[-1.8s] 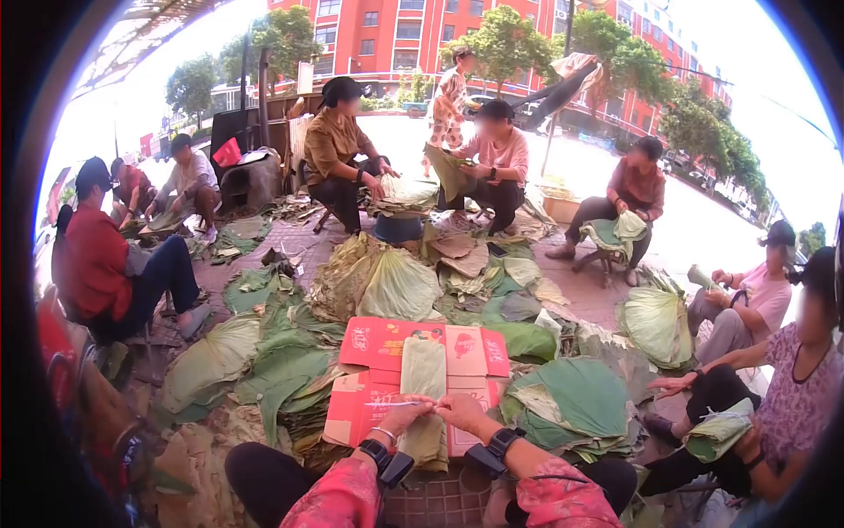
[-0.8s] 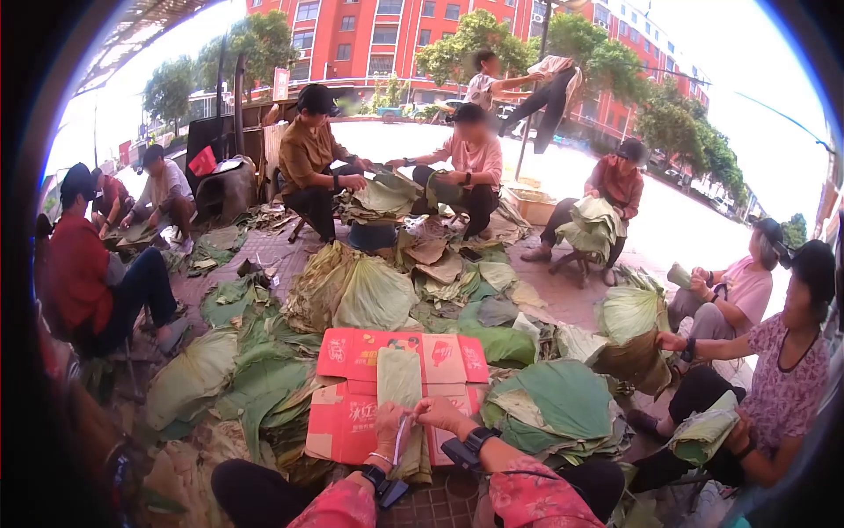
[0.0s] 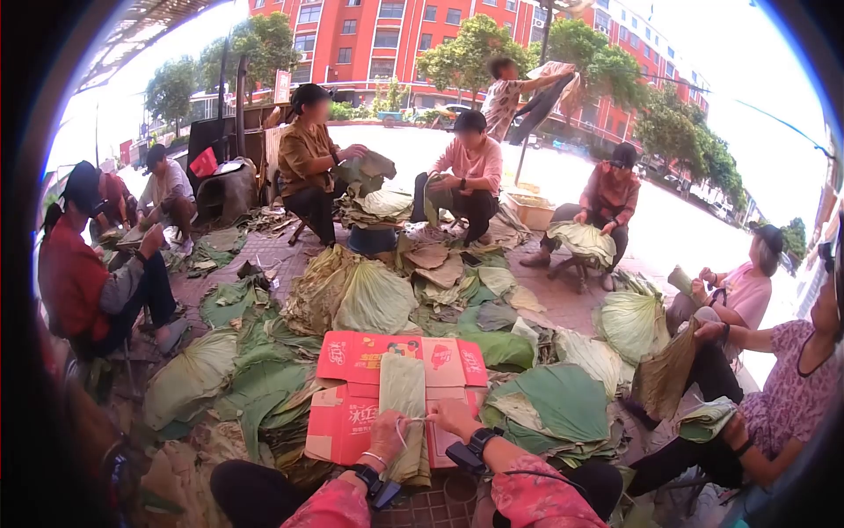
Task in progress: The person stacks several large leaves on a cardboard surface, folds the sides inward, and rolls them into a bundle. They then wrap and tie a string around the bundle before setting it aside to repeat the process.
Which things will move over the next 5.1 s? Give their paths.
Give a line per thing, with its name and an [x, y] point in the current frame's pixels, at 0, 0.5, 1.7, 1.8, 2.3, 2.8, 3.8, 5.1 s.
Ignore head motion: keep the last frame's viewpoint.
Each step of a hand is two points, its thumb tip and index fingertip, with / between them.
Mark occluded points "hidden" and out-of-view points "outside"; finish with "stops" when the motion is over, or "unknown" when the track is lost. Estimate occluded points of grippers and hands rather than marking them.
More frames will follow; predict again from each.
white string: [407, 424] [394, 412] [418, 422] [419, 423] [422, 428] [420, 423] [419, 417] [411, 420]
left hand: [410, 421]/[402, 421] [425, 422]/[419, 426] [419, 422]/[420, 421] stops
right hand: [429, 418]/[434, 417] [425, 421]/[432, 422] [424, 426]/[427, 427] [424, 424]/[427, 425] [420, 431]/[423, 435] [424, 427]/[425, 427] stops

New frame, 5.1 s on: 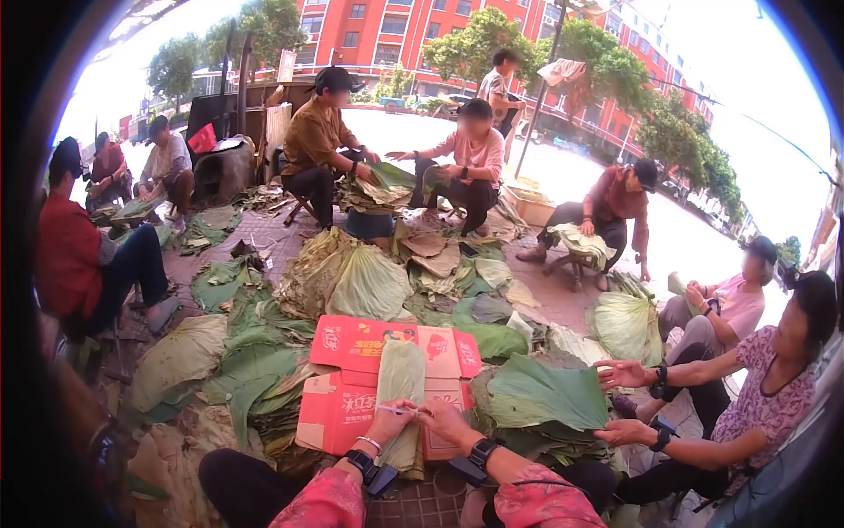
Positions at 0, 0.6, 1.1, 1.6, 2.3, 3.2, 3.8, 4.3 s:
left hand: [415, 413]/[416, 411] [414, 419]/[413, 415] [410, 414]/[411, 408] [411, 410]/[406, 409] [404, 415]/[399, 414] [416, 453]/[406, 421] [417, 452]/[405, 421] [403, 441]/[377, 416]
right hand: [421, 417]/[420, 412] [418, 424]/[416, 417] [414, 417]/[416, 413] [414, 411]/[412, 409] [428, 416]/[427, 412] [388, 400]/[393, 378] [392, 409]/[396, 388] [408, 407]/[418, 381]

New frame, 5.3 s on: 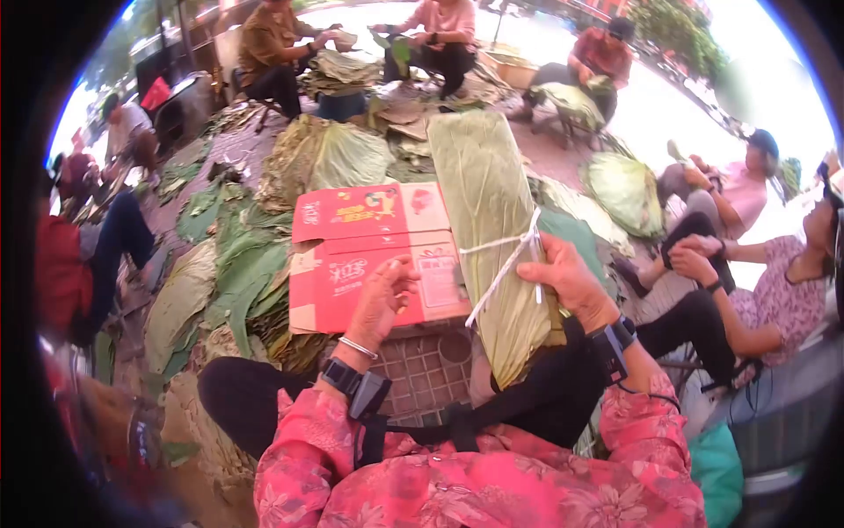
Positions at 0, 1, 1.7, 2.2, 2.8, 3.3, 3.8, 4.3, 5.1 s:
folded pale green leaf bundle: [494, 238] [615, 383] hidden hidden hidden hidden hidden hidden hidden
green and brown lotus leaf stack: [578, 244] [578, 244] [560, 230] [566, 210] [578, 227] [577, 203] [571, 180] [500, 128] [350, 243]
left hand: [395, 265]/[407, 261] [395, 305]/[400, 300] [400, 310]/[402, 304] [403, 310]/[405, 305] [404, 311]/[406, 306] [404, 311]/[405, 306] [406, 311]/[407, 305] [390, 288]/[400, 285] [353, 292]/[344, 288]
right hand: [520, 269]/[510, 242] [630, 369]/[645, 353] [597, 289]/[595, 281] [603, 240]/[604, 235] [597, 278]/[597, 272] [608, 206]/[606, 211] [620, 169]/[615, 177] [553, 104]/[552, 101] [384, 328]/[380, 309]

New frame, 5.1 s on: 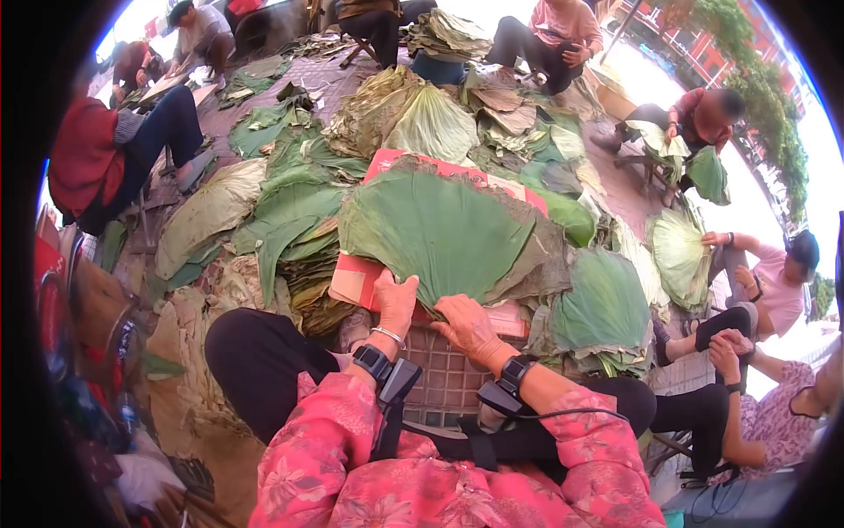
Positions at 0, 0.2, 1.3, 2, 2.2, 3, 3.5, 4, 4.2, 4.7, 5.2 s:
green and brown lotus leaf stack: [442, 231] [422, 238] [428, 239] [439, 238] [429, 234] [423, 234] [447, 240] [457, 246] [458, 247] [461, 235] [432, 219]
left hand: [413, 276]/[404, 268] [397, 276]/[386, 268] [363, 241]/[356, 243] [386, 230]/[361, 202] [430, 268]/[412, 235] [421, 270]/[408, 245] [436, 301]/[430, 265] [434, 302]/[430, 265] [444, 312]/[444, 273] [440, 296]/[441, 283] [398, 250]/[402, 247]
right hand: [437, 327]/[440, 306] [461, 291]/[474, 270] [500, 249]/[511, 241] [521, 256]/[532, 239] [478, 265]/[491, 236] [453, 292]/[457, 262] [464, 293]/[473, 263] [641, 341]/[645, 325] [634, 345]/[638, 330] [630, 347]/[630, 330] [637, 353]/[632, 336]

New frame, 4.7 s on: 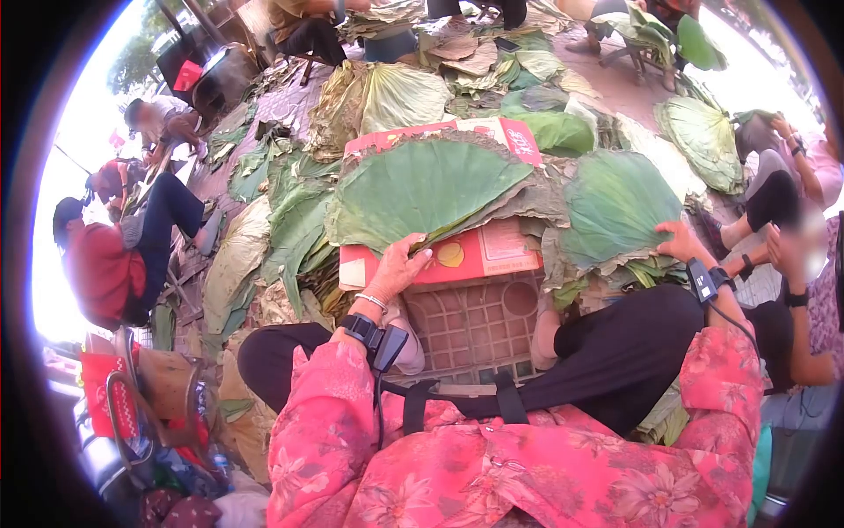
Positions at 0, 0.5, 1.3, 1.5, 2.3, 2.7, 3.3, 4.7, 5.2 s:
green and brown lotus leaf stack: [429, 189] [404, 185] [307, 144] [299, 150] [275, 154] [233, 180] [253, 112] [431, 196] [420, 200]
green lotus leaf: [620, 207] [619, 206] [619, 211] [618, 208] [559, 71] [433, 186] [402, 202] hidden hidden
left hand: [429, 255]/[428, 242] [382, 226]/[388, 222] [233, 187]/[242, 179] [223, 184]/[232, 176] [200, 190]/[205, 180] [181, 214]/[188, 203] [307, 124]/[304, 106] [425, 265]/[440, 251] [437, 276]/[449, 259]
right hand: [663, 248]/[658, 228] [674, 252]/[663, 235] [673, 253]/[667, 237] [671, 249]/[666, 236] [593, 37]/[596, 34] [430, 245]/[431, 241] [415, 192]/[417, 184] [503, 207]/[515, 223] [485, 219]/[491, 198]

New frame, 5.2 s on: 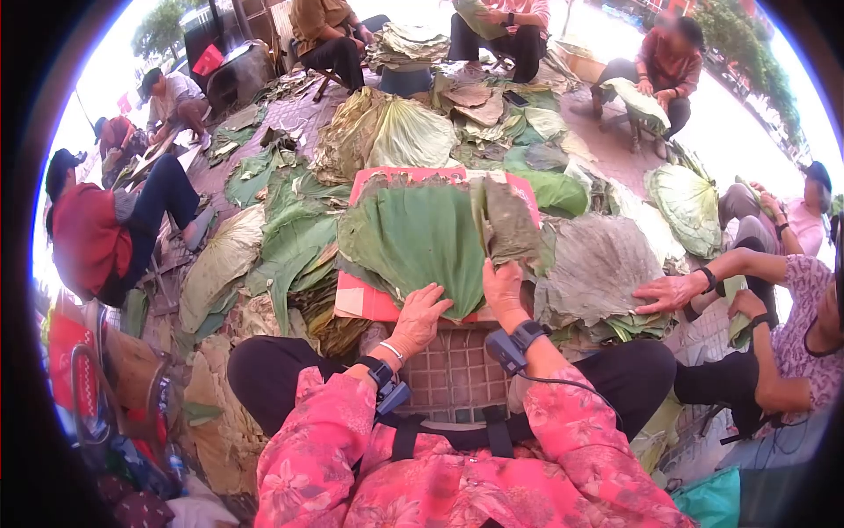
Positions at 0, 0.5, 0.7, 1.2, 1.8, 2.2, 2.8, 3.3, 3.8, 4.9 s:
green and brown lotus leaf stack: [429, 242] [411, 242] [411, 240] [420, 242] [421, 239] [424, 234] [421, 235] [416, 244] [413, 240] [447, 235]
left hand: [435, 315]/[448, 301] [450, 326]/[450, 301] [454, 327]/[448, 301] [383, 282]/[381, 276] [370, 283]/[368, 276] [370, 283]/[367, 276] [369, 279]/[362, 273] [382, 250]/[374, 264] [372, 251]/[364, 242] [410, 229]/[418, 240]
right hand: [486, 268]/[494, 249] [451, 280]/[455, 265] [448, 264]/[458, 265] [434, 270]/[441, 245] [437, 269]/[443, 246] [436, 271]/[443, 247] [436, 270]/[442, 247] [435, 270]/[440, 246] [424, 281]/[417, 259] [422, 282]/[428, 257]

